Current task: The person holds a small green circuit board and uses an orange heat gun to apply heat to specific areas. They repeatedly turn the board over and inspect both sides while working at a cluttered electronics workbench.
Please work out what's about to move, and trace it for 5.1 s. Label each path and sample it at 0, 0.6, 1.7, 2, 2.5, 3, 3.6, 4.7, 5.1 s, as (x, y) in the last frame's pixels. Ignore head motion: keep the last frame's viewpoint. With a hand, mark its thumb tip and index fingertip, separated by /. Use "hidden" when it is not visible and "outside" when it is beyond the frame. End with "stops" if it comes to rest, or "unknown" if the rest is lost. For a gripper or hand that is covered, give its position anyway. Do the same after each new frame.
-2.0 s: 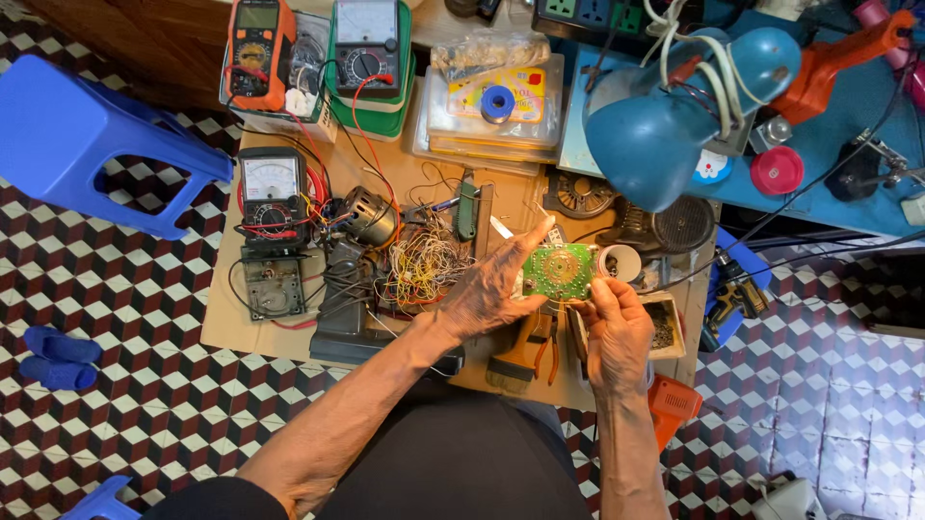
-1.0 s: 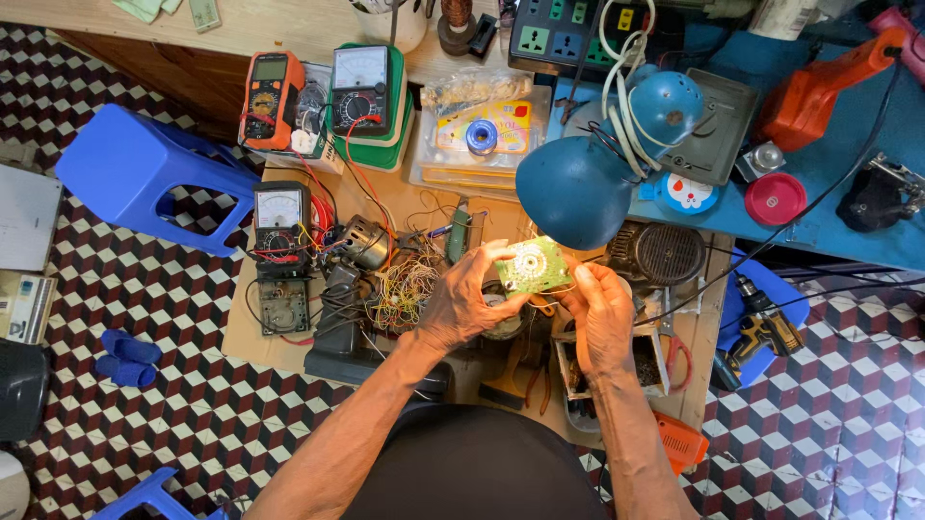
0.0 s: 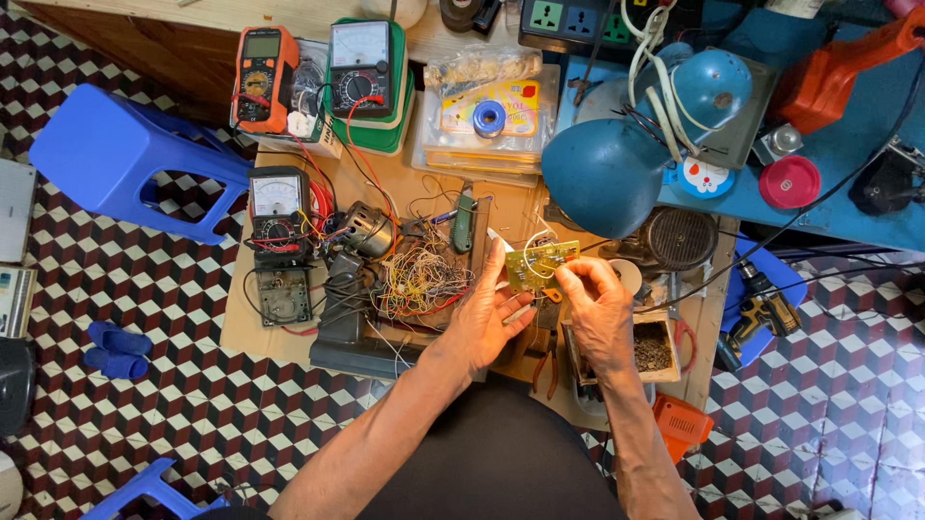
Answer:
left hand: (494, 248)/(517, 268) (520, 283)/(518, 274) (524, 288)/(522, 279) stops
right hand: (562, 272)/(560, 271) (582, 285)/(580, 286) (544, 287)/(551, 284) stops

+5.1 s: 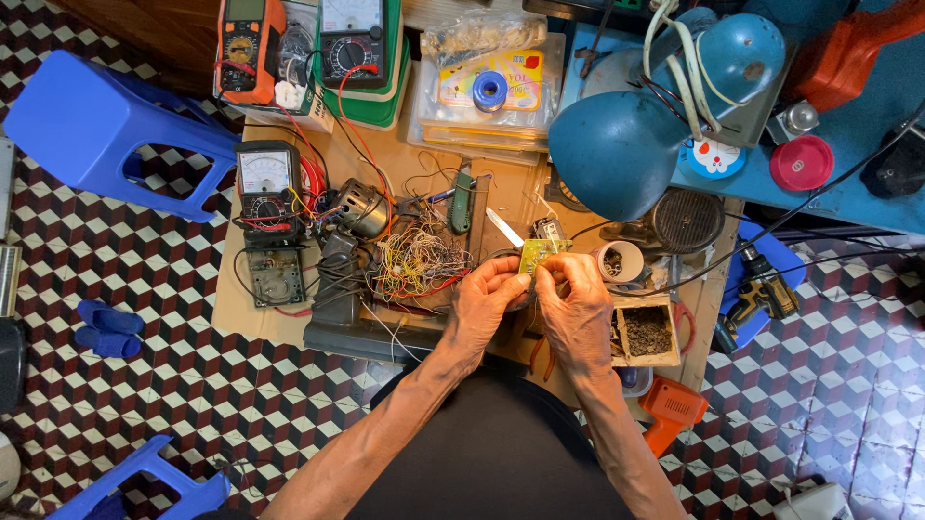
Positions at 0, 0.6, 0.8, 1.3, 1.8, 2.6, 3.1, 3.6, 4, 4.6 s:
small green circuit board: (539, 260) (538, 263) (538, 263) (538, 265) (536, 275) (537, 282) (534, 295) (535, 299) (530, 297) (547, 301)
left hand: (526, 278)/(528, 266) (527, 281)/(526, 264) (529, 282)/(526, 264) (533, 286)/(531, 266) (525, 276)/(531, 267) (542, 282)/(534, 253) (544, 289)/(523, 266) (532, 284)/(532, 272) (526, 281)/(527, 272) (536, 281)/(534, 276)
right hand: (539, 271)/(545, 269) (543, 271)/(548, 271) (544, 271)/(548, 271) (548, 272)/(549, 271) (549, 273)/(544, 271) (564, 277)/(550, 272) (564, 282)/(551, 278) (564, 283)/(544, 275) (557, 281)/(542, 277) (565, 280)/(550, 270)

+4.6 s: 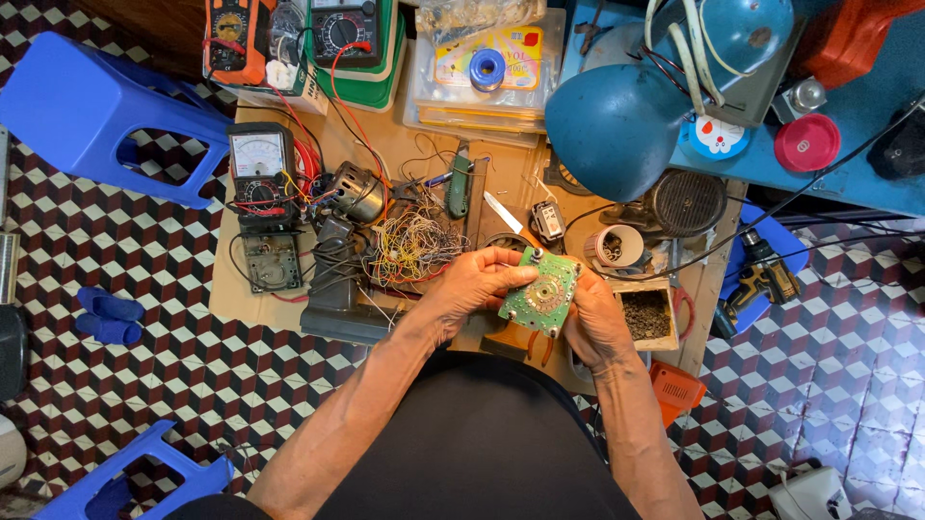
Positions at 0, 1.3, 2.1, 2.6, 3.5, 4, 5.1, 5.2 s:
small green circuit board: (542, 292) (542, 279) (514, 270) (502, 270) (512, 279) (524, 287) (556, 291) (554, 290)
left hand: (530, 272)/(529, 267) (521, 256)/(534, 258) (513, 252)/(530, 255) (504, 261)/(524, 263) (514, 264)/(533, 269) (523, 272)/(535, 277) (550, 263)/(565, 267) (547, 264)/(559, 270)
right hand: (560, 271)/(545, 261) (567, 264)/(560, 249) (545, 250)/(547, 234) (532, 258)/(537, 239) (542, 262)/(542, 250) (548, 274)/(549, 260) (581, 273)/(584, 248) (579, 273)/(584, 249)

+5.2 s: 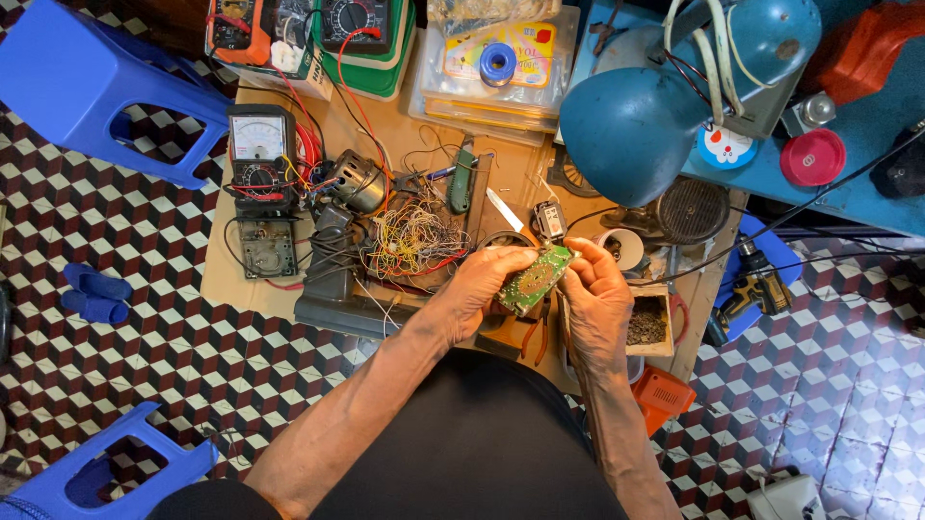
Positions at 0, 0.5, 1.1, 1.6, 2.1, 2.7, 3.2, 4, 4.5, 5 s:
small green circuit board: (536, 279) (533, 278) (536, 283) (542, 288) (535, 282) (529, 285) (535, 288) (544, 293) (539, 288) (559, 290)
left hand: (530, 252)/(543, 258) (530, 252)/(539, 258) (526, 254)/(539, 258) (531, 257)/(546, 261) (524, 253)/(537, 254) (521, 258)/(533, 259) (524, 258)/(534, 258) (535, 257)/(552, 258) (528, 256)/(545, 258) (546, 252)/(563, 259)
right hand: (562, 262)/(569, 238) (560, 266)/(569, 239) (563, 270)/(569, 242) (564, 273)/(568, 246) (560, 275)/(560, 256) (552, 274)/(544, 263) (561, 274)/(551, 264) (569, 280)/(559, 259) (566, 272)/(554, 257) (579, 277)/(568, 259)

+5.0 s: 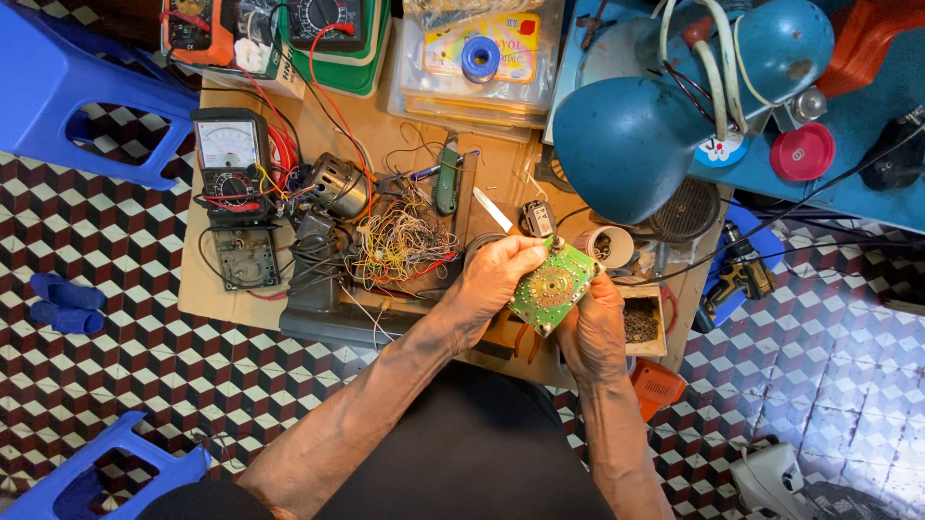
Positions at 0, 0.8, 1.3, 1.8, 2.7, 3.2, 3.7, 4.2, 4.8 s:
small green circuit board: (554, 286) (546, 278) (528, 299) (542, 303) (556, 299) (553, 304) (555, 308) stops
orange heat gun (soldering gun): (658, 386) (658, 386) (658, 386) (679, 402) (710, 431) (711, 421) stops
left hand: (540, 248)/(556, 253) (530, 243)/(546, 246) (519, 264)/(536, 269) (537, 270)/(549, 271) (547, 265)/(559, 266) (544, 270)/(556, 271) (547, 275)/(558, 275) stops
right hand: (573, 272)/(562, 254) (569, 264)/(557, 246) (706, 444)/(698, 435) (637, 399)/(692, 412) (641, 417)/(662, 402) (644, 404)/(646, 399) (644, 401)/(644, 396) (647, 404)/(646, 400) (647, 404)/(648, 402)

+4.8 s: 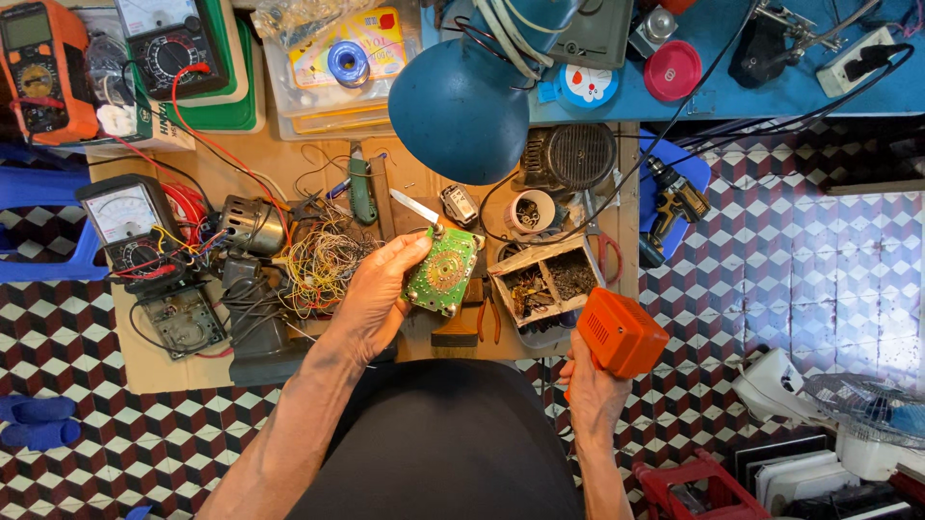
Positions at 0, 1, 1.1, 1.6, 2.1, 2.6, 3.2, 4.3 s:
small green circuit board: (442, 270) (451, 252) (450, 251) (453, 257) stops
orange heat gun (soldering gun): (622, 332) (593, 320) (589, 316) (576, 310) (573, 308) (567, 306) (586, 305) (573, 305)
left hand: (422, 240)/(440, 239) (426, 222)/(438, 218) (428, 222)/(438, 218) (433, 226)/(439, 222) stops
right hand: (576, 335)/(580, 334) (590, 335)/(566, 304) (581, 334)/(565, 303) (534, 336)/(545, 298) (561, 314)/(554, 284) (521, 321)/(536, 288) (559, 349)/(537, 323) (530, 330)/(545, 297)

